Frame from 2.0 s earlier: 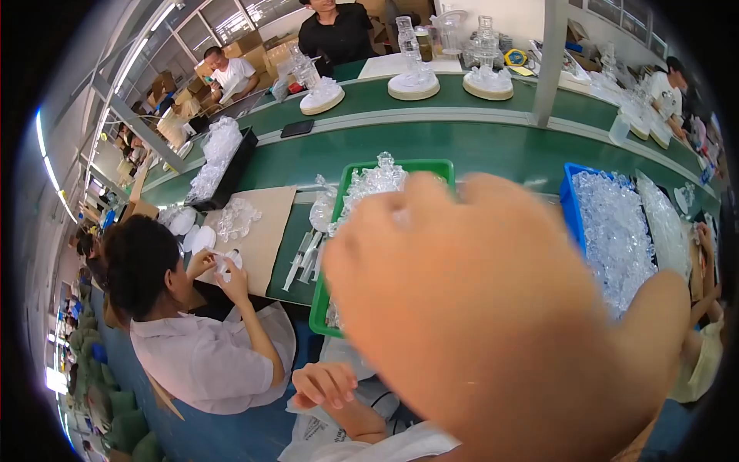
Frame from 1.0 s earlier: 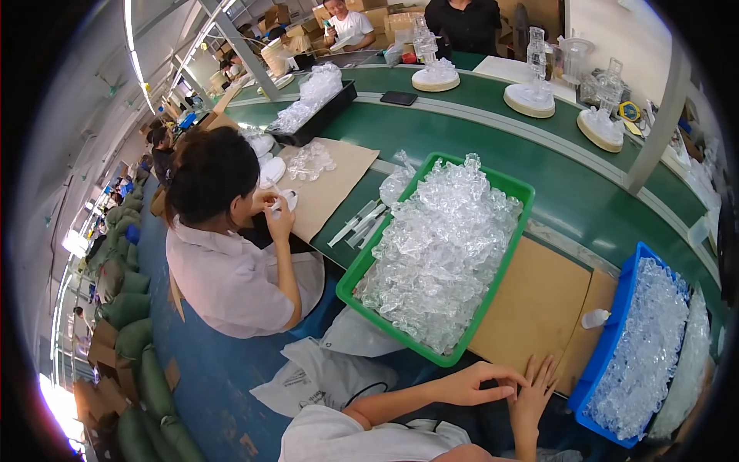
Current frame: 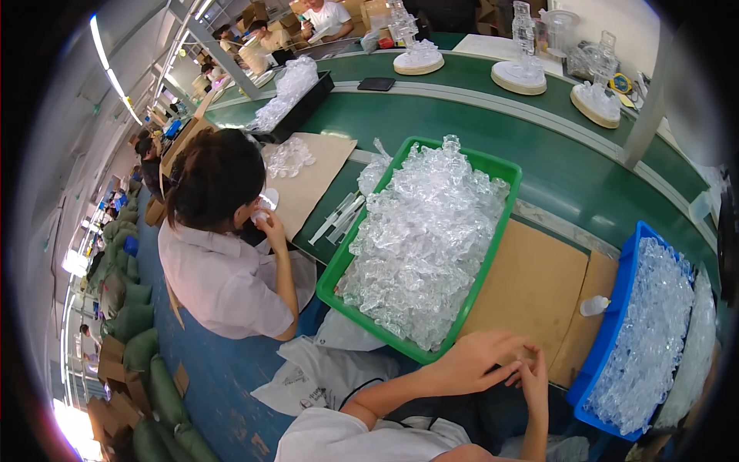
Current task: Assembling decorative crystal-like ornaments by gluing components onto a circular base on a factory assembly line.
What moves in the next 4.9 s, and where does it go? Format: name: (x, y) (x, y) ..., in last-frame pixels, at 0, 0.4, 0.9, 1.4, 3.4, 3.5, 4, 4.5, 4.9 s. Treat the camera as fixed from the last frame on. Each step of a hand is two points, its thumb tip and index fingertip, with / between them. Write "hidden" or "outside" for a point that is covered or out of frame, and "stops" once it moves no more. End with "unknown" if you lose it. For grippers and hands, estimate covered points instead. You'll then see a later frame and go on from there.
small glue bottle with yellow nozzle: (593, 305) (593, 305) (593, 305) (593, 305) (593, 305) (593, 305) (593, 305) (587, 297) (591, 348)
left hand: (513, 366)/(529, 334) (570, 409)/(592, 369) (521, 380)/(530, 360) (535, 321)/(531, 306) (495, 368)/(514, 347) (501, 369)/(516, 341) (508, 359)/(514, 318) (590, 299)/(590, 282) (585, 325)/(590, 323)
right hand: (519, 357)/(525, 345) (517, 350)/(527, 337) (507, 363)/(522, 342) (509, 357)/(517, 342) (497, 369)/(524, 336) (493, 386)/(521, 348) (598, 384)/(582, 345) (568, 415)/(581, 373) (557, 364)/(593, 344)

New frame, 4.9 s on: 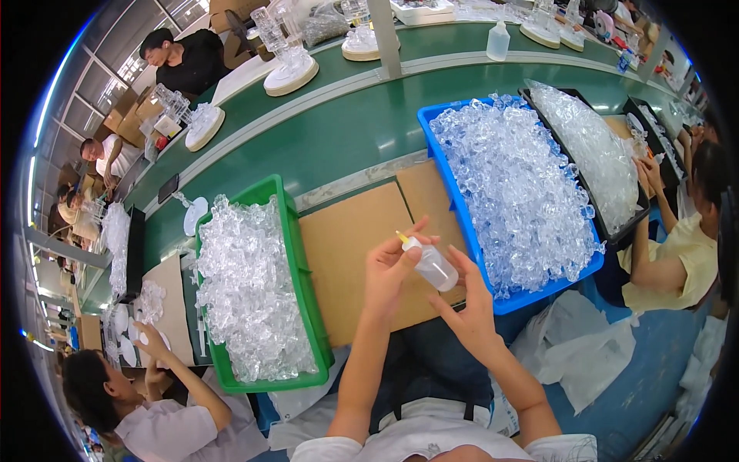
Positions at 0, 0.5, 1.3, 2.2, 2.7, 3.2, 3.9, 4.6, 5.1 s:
small glue bottle with yellow nozzle: (432, 264) (433, 269) (419, 263) (437, 235) stops
white round base with clear upright: (196, 215) (196, 215) (196, 215) (196, 215) (196, 215) (196, 215) (381, 292) (372, 278) (372, 278)
left hand: (418, 247)/(428, 238) (394, 253)/(417, 241) (350, 259)/(379, 239) unknown
right hand: (433, 295)/(452, 251) (441, 287)/(450, 254) (417, 279)/(428, 259) (434, 247)/(448, 230) (437, 261)/(460, 231) (461, 333)/(472, 304) (461, 334)/(461, 309) (277, 232)/(287, 220) (293, 247)/(296, 225)

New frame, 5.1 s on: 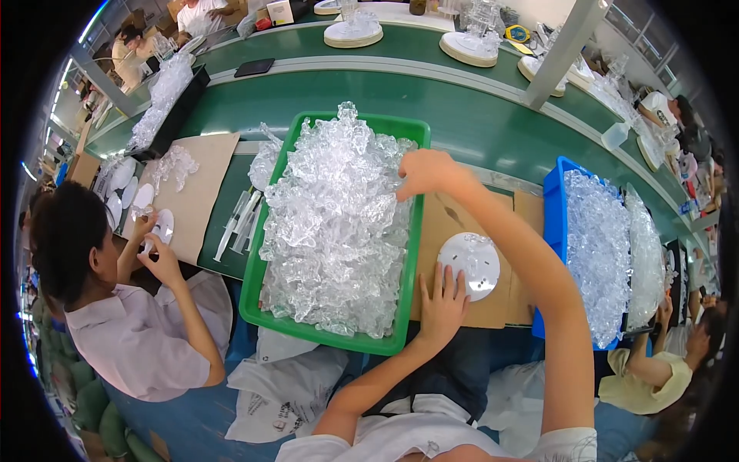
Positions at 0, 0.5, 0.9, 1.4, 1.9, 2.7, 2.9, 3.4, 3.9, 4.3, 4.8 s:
white round base with clear upright: (468, 266) (468, 266) (468, 266) (468, 266) (464, 274) (465, 270) (464, 269) (466, 270) (475, 288) (476, 287) (475, 281)
clear crystal figurine: hidden (452, 197) (503, 298) (476, 290) (464, 288) (459, 274) (459, 273) (463, 272) (486, 295) (479, 297) (471, 292)
left hand: (466, 298)/(461, 273) (465, 300)/(460, 275) (460, 307)/(455, 283) (448, 312)/(447, 291) (454, 307)/(449, 286) (448, 318)/(451, 293) (449, 318)/(451, 292) (451, 318)/(454, 293) (461, 331)/(462, 311) stops
right hand: (399, 199)/(408, 180) (453, 208)/(446, 195) (505, 287)/(501, 287) (474, 285)/(472, 284) (463, 290)/(474, 280) (453, 272)/(466, 269) (454, 270)/(468, 267) (454, 270)/(466, 263) (485, 293)/(494, 287) (476, 295)/(489, 292) (462, 291)/(477, 290)

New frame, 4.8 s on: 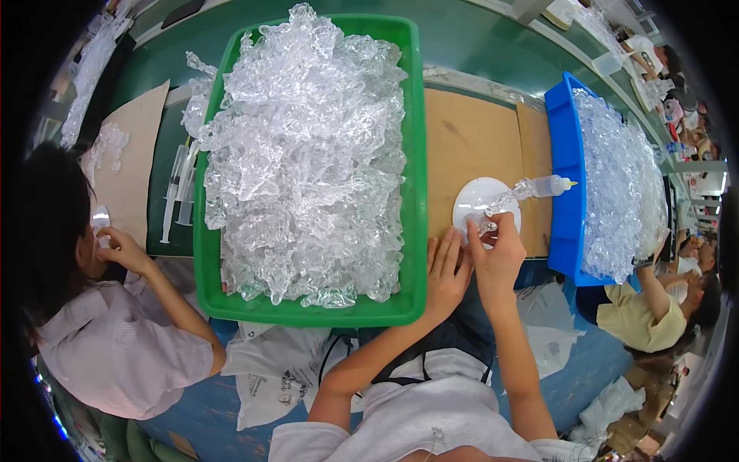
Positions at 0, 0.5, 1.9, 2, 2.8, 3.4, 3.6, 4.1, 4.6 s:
white round base with clear upright: (485, 210) (485, 212) (488, 216) (485, 207) (474, 176) (474, 176) (474, 176) (474, 176) (465, 174)
clear crystal figurine: (484, 224) (488, 223) (496, 229) (485, 219) (426, 175) stops
small clear crystal piece: hidden hidden hidden hidden hidden (597, 222) (520, 243) (494, 198) (494, 196)
left hand: (467, 268)/(467, 247) (464, 269)/(469, 239) (478, 252)/(464, 213) (475, 247)/(457, 207) (447, 255)/(455, 227) (498, 259)/(497, 226) (485, 241)/(482, 213) (447, 233)/(447, 208) (453, 239)/(455, 205)
right hand: (472, 223)/(489, 221) (478, 222)/(494, 219) (488, 226)/(505, 213) (481, 220)/(498, 207) (590, 192)/(589, 178) (565, 240)/(576, 221) (503, 272)/(512, 248) (480, 197)/(486, 195) (481, 207)/(496, 195)

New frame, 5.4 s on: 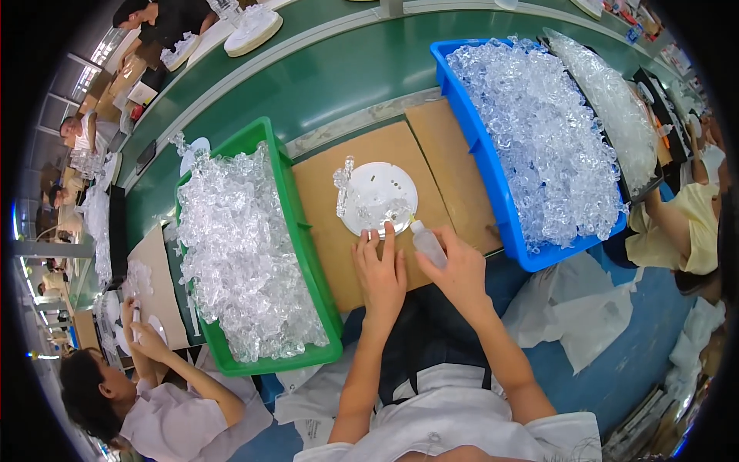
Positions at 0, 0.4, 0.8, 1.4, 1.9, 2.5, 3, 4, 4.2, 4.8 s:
small glue bottle with yellow nozzle: (428, 245) (427, 248) (436, 240) (456, 228) (440, 238) (440, 250) (434, 251) (455, 173) stops
white round base with clear upright: (379, 201) (378, 200) (384, 191) (400, 179) (400, 180) (399, 187) (398, 189) (397, 166) (366, 162) (323, 90)
white round base with clear upright: (195, 154) (195, 154) (195, 154) (195, 154) (195, 154) (195, 154) (195, 154) (195, 154) (195, 154) (372, 44)
clear crystal figurine: (365, 213) (365, 213) (365, 213) (394, 194) (400, 198) (400, 198) (400, 198) hidden hidden hidden
small clear crystal piece: (396, 214) (396, 214) (396, 214) (422, 172) (418, 174) (418, 174) (418, 174) hidden hidden hidden
left hand: (401, 252)/(387, 224) (401, 253)/(387, 224) (412, 241)/(397, 211) (415, 235)/(411, 210) (394, 236)/(386, 210) (407, 246)/(398, 220) (411, 251)/(401, 224) (406, 171)/(366, 146) (344, 146)/(330, 132) (309, 57)/(306, 50)
right hand: (421, 254)/(436, 236) (419, 257)/(431, 239) (428, 251)/(438, 229) (445, 237)/(457, 218) (431, 247)/(442, 228) (432, 259)/(443, 241) (427, 260)/(439, 241) (456, 261)/(479, 220) (470, 163)/(469, 122) (393, 28)/(400, 22)

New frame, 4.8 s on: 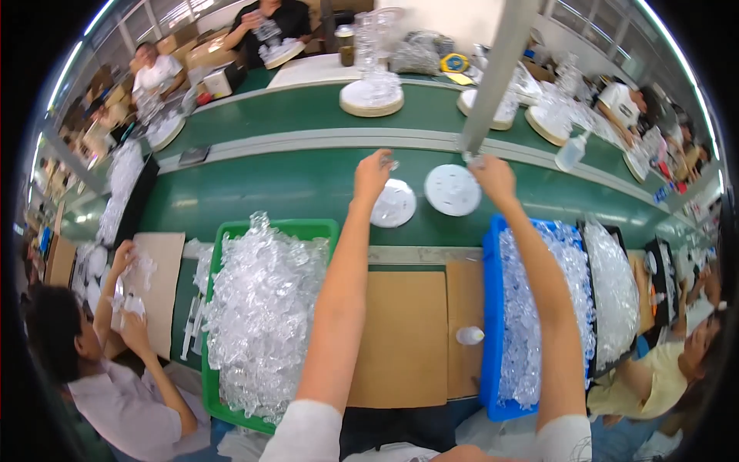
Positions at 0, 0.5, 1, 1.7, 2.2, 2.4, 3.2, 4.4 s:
white round base with clear upright: (391, 203) (405, 254) stops
white round base with clear upright: (453, 189) (373, 330) (357, 365) (357, 365) (363, 357) (371, 354) (384, 344) (407, 325)
clear crystal figurine: hidden hidden hidden (405, 347) (403, 345) (406, 339) (402, 345) (391, 334)
left hand: (392, 163)/(392, 154) (437, 296)/(435, 268) (411, 354)/(396, 330) (405, 384)/(406, 363) (408, 384)/(410, 365) (407, 383)/(411, 364) (406, 383)/(410, 363) (405, 372)/(402, 350)
right hand: (472, 171)/(479, 166) (416, 278)/(400, 261) (311, 248)/(316, 227) (406, 348)/(418, 340) (397, 347)/(410, 342) (398, 343)/(412, 340) (397, 346)/(413, 342) (468, 347)/(465, 334)

